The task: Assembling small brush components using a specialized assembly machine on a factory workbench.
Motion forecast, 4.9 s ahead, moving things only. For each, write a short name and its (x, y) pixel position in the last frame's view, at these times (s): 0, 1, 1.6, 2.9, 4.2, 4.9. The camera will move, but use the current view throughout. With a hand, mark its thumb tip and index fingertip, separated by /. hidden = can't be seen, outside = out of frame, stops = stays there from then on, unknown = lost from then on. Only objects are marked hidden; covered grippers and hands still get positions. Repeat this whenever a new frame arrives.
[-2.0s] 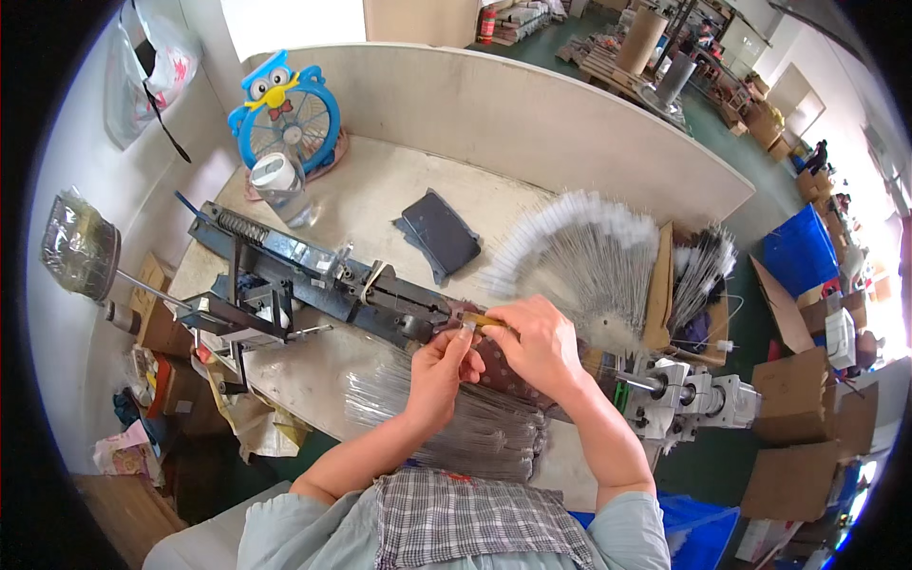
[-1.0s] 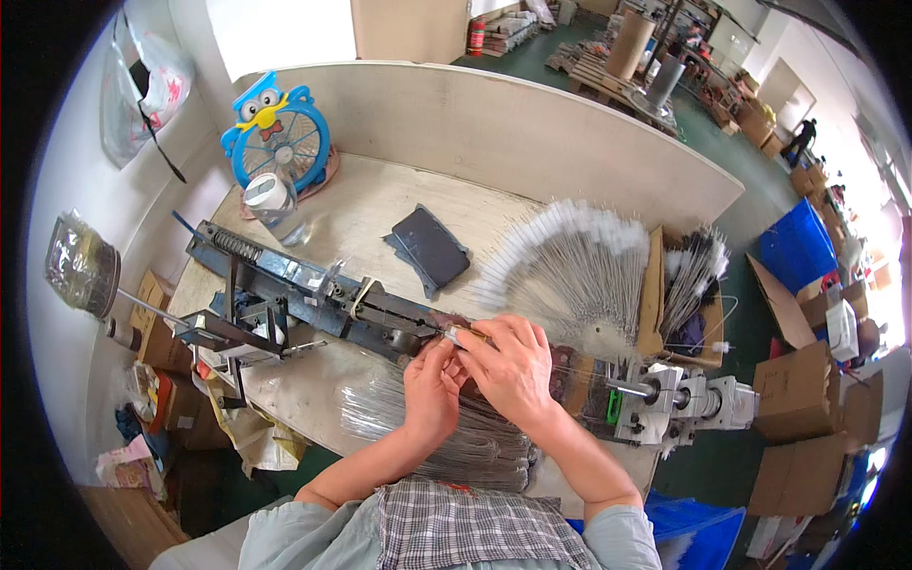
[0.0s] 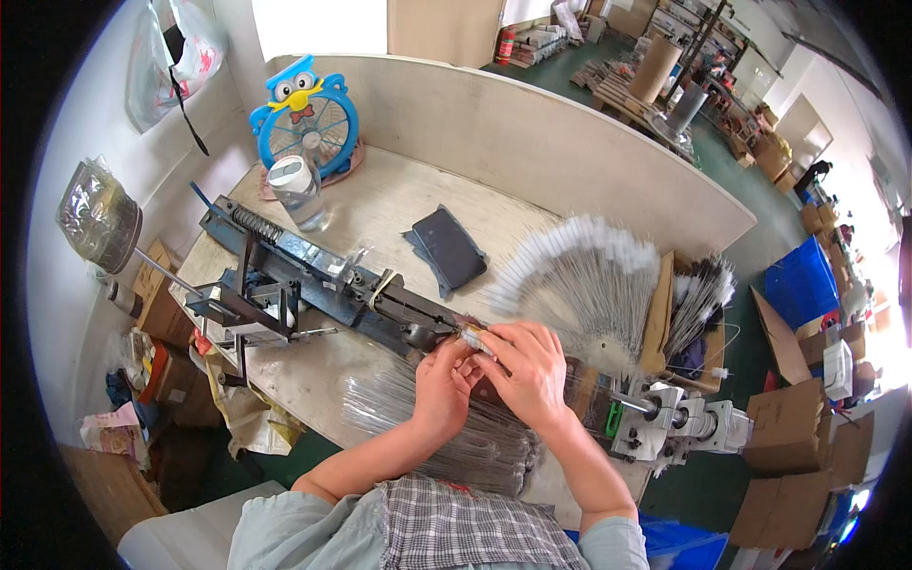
wire-stem brush: hidden (564, 377) (493, 345) (535, 366) (535, 366) (505, 348)
wire-stem brush: hidden hidden hidden hidden (644, 321) (525, 375)
white bristle tuft: (472, 338) (472, 338) (478, 338) (493, 349) (493, 349) (471, 328)
left hand: (457, 342)/(467, 339) (444, 340)/(464, 341) (439, 337)/(465, 338) (207, 352)/(222, 356) (528, 422)/(533, 424) (560, 375)/(575, 349)
right hand: (483, 359)/(487, 337) (474, 350)/(481, 325) (491, 357)/(502, 337) (538, 431)/(542, 428) (671, 387)/(668, 375) (581, 383)/(580, 379)

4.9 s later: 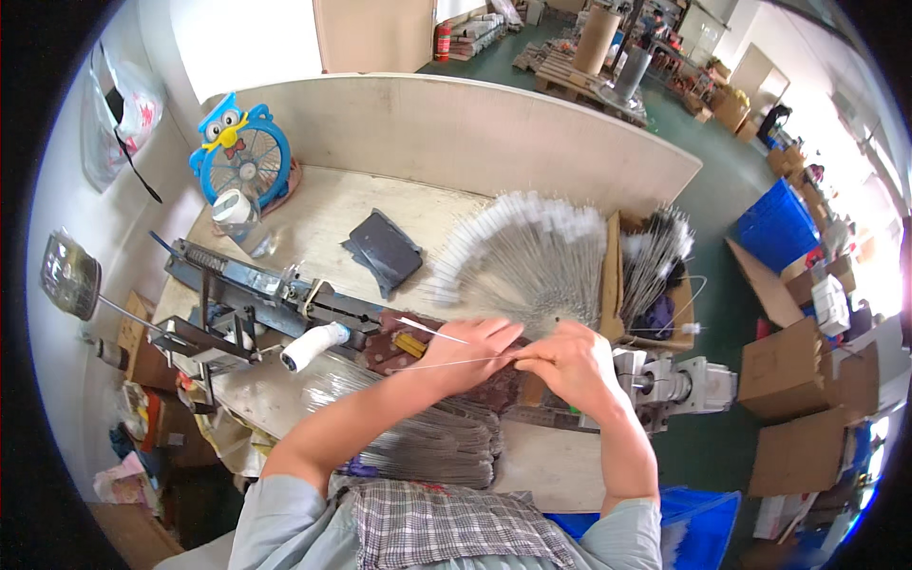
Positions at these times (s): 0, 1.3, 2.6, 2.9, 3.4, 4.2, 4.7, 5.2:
yellow bristle comb tool: (410, 343) (410, 343) (452, 334) (463, 347) (399, 321) (411, 337) (400, 330) hidden
white-wrapped clamp lever: (314, 345) (380, 366) (370, 362) (370, 362) hidden hidden hidden hidden
wire-stem brush: (463, 362) (469, 347) (441, 338) (441, 338) (441, 338) hidden hidden hidden
white bristle tuft: hidden hidden (404, 359) (453, 338) (400, 328) (408, 332) (414, 333) (415, 333)
left hand: (509, 357)/(519, 328) (400, 370)/(399, 362) (401, 370)/(410, 373) (450, 354)/(458, 355) (397, 336)/(407, 343) (387, 337)/(407, 337) (405, 337)/(406, 334) (399, 339)/(407, 332)
right hand: (524, 362)/(524, 358) (442, 378)/(431, 359) (471, 340)/(470, 328) (476, 350)/(473, 339) (415, 328)/(421, 327) (411, 341)/(414, 318) (431, 349)/(427, 332) (423, 347)/(426, 315)

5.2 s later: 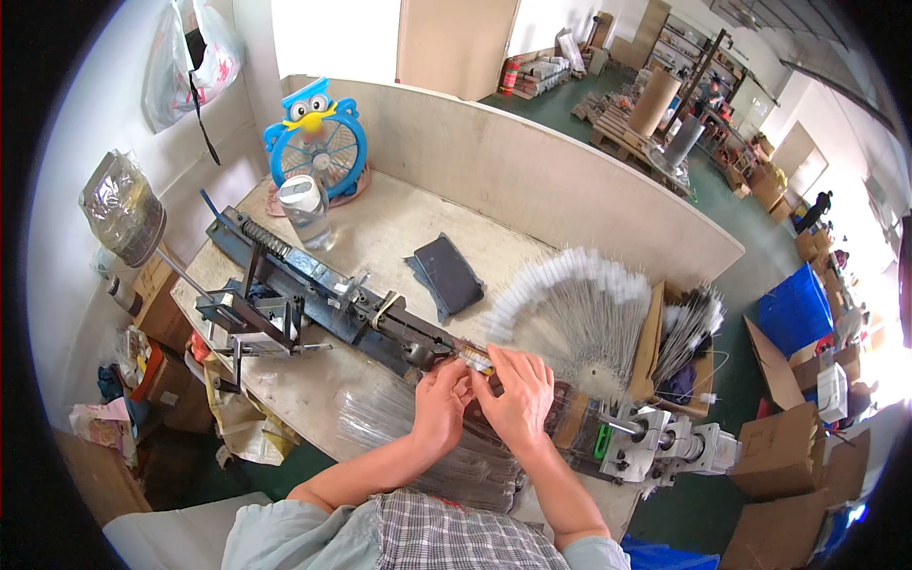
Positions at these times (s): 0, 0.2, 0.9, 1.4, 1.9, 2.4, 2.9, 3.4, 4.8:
wire-stem brush: hidden hidden hidden hidden hidden hidden hidden (491, 375) (529, 389)
left hand: (459, 363)/(466, 358) (458, 363)/(468, 358) (459, 364)/(465, 359) (455, 362)/(461, 360) (464, 364)/(466, 359) (445, 360)/(460, 359) (468, 365)/(469, 359) (426, 353)/(462, 359) (322, 382)/(334, 378)
right hand: (481, 375)/(493, 347) (484, 375)/(495, 351) (480, 378)/(482, 358) (479, 371)/(485, 354) (483, 377)/(486, 359) (474, 376)/(476, 354) (487, 376)/(491, 357) (495, 388)/(500, 378) (497, 481)/(501, 476)

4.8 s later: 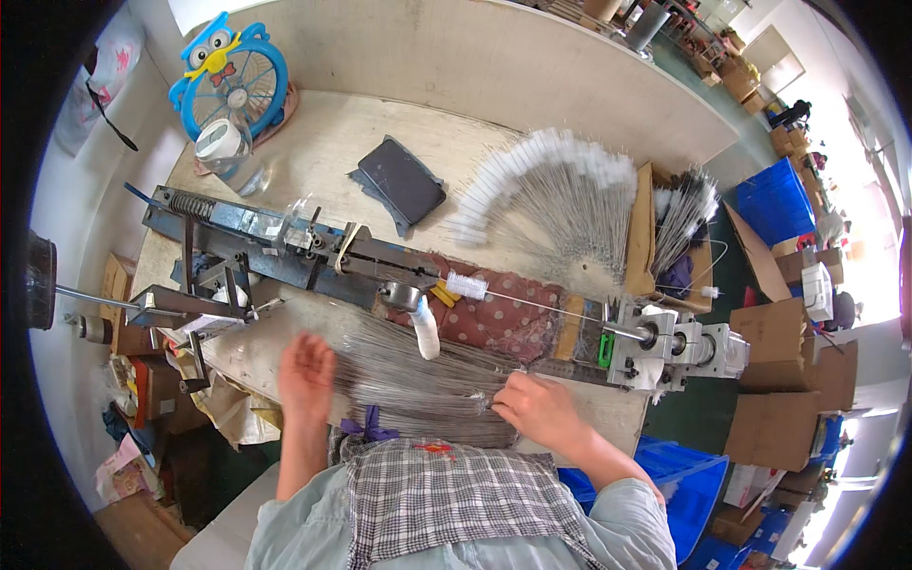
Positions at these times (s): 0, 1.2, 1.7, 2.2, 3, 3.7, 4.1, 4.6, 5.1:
yellow bristle comb tool: (445, 294) (445, 294) (445, 294) (445, 294) (445, 294) (442, 307) (451, 336) (519, 295) (455, 260)
white-wrapped clamp lever: (425, 329) (425, 329) (425, 329) (425, 329) (416, 326) (404, 325) stops
wire-stem brush: (516, 299) (508, 305) (458, 229) hidden hidden hidden hidden hidden hidden
wire-stem brush: hidden (606, 263) (558, 294) (505, 296) (487, 299) (487, 299) (487, 299) (487, 299) hidden
white bristle tuft: (466, 286) (464, 302) (452, 226) hidden hidden hidden hidden hidden hidden
white bristle tuft: hidden hidden hidden hidden hidden hidden (275, 314) (488, 292) (438, 276)
left hand: (291, 342)/(302, 333) (541, 343)/(545, 335) (505, 250)/(513, 230) (382, 339)/(388, 337) (419, 311)/(425, 309) (259, 317)/(276, 321) (276, 321)/(280, 323) (483, 302)/(492, 307) (432, 287)/(446, 291)
right hand: (499, 409)/(502, 403) (628, 319)/(623, 302) (582, 308)/(579, 299) (428, 285)/(435, 278) (468, 318)/(464, 300) (445, 317)/(450, 303) (470, 338)/(472, 325) (528, 302)/(529, 285) (468, 272)/(472, 260)

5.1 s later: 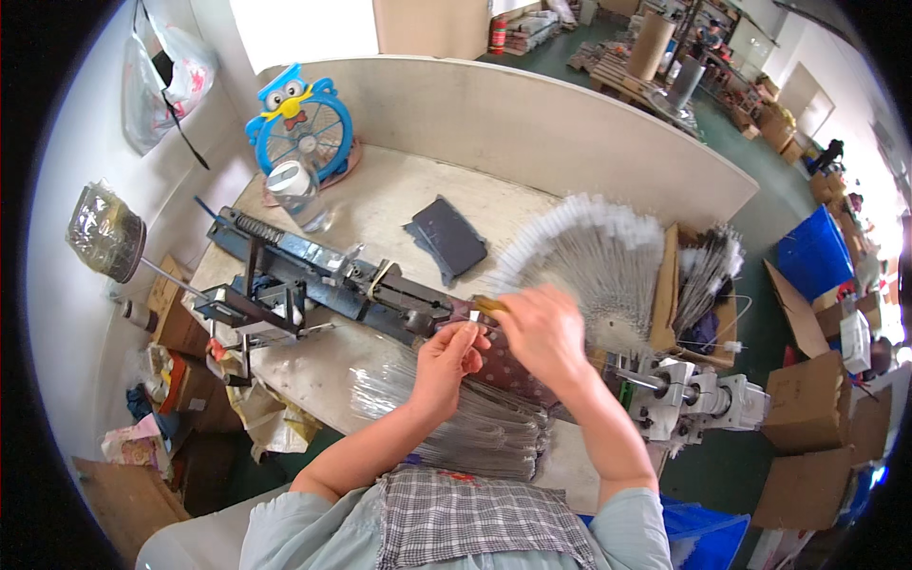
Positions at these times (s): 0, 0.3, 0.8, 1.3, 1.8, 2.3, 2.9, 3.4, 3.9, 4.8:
yellow bristle comb tool: (489, 305) (485, 325) (485, 329) (482, 325) (473, 315) hidden hidden hidden (470, 333) (470, 333)
wire-stem brush: hidden hidden hidden hidden hidden hidden hidden (509, 335) (535, 345) (535, 345)
left hand: (468, 327)/(480, 332) (469, 328)/(480, 337) (448, 319)/(479, 323) (448, 324)/(471, 322) (476, 327)/(480, 320) (462, 328)/(474, 323) (473, 329)/(476, 326) (440, 318)/(485, 321) (377, 359)/(372, 341) (336, 352)/(329, 341)
right hand: (500, 317)/(504, 307) (493, 322)/(496, 317) (474, 332)/(484, 310) (483, 339)/(490, 312) (503, 340)/(500, 320) (484, 340)/(486, 317) (494, 339)/(496, 321) (519, 347)/(521, 340) (527, 382)/(526, 375) (490, 401)/(487, 392)

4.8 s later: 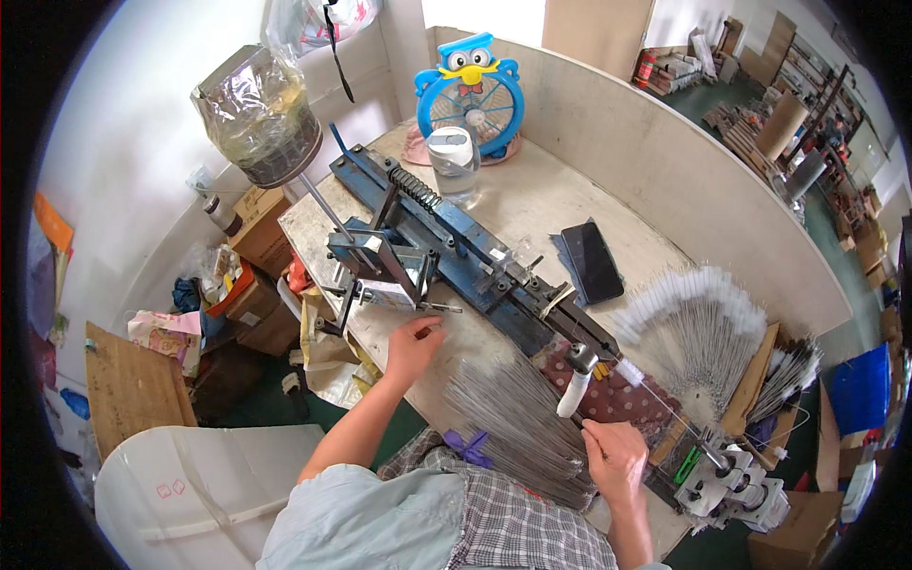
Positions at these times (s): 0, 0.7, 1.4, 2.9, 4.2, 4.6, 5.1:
wire-stem brush: (660, 402) (660, 402) (660, 402) (660, 402) (643, 349) hidden hidden
thin folded metal wire: hidden hidden hidden hidden (642, 406) (643, 389) (654, 391)
left hand: (442, 332)/(437, 319) (449, 314)/(449, 318) (434, 336)/(430, 322) (495, 358)/(504, 353) (660, 380)/(669, 364) (539, 370)/(540, 371) (586, 381)/(558, 386)
right hand: (588, 434)/(590, 425) (586, 442)/(589, 434) (585, 447)/(589, 437) (612, 462)/(622, 465) (682, 430)/(684, 426) (596, 354)/(602, 353) (613, 355)/(613, 353)

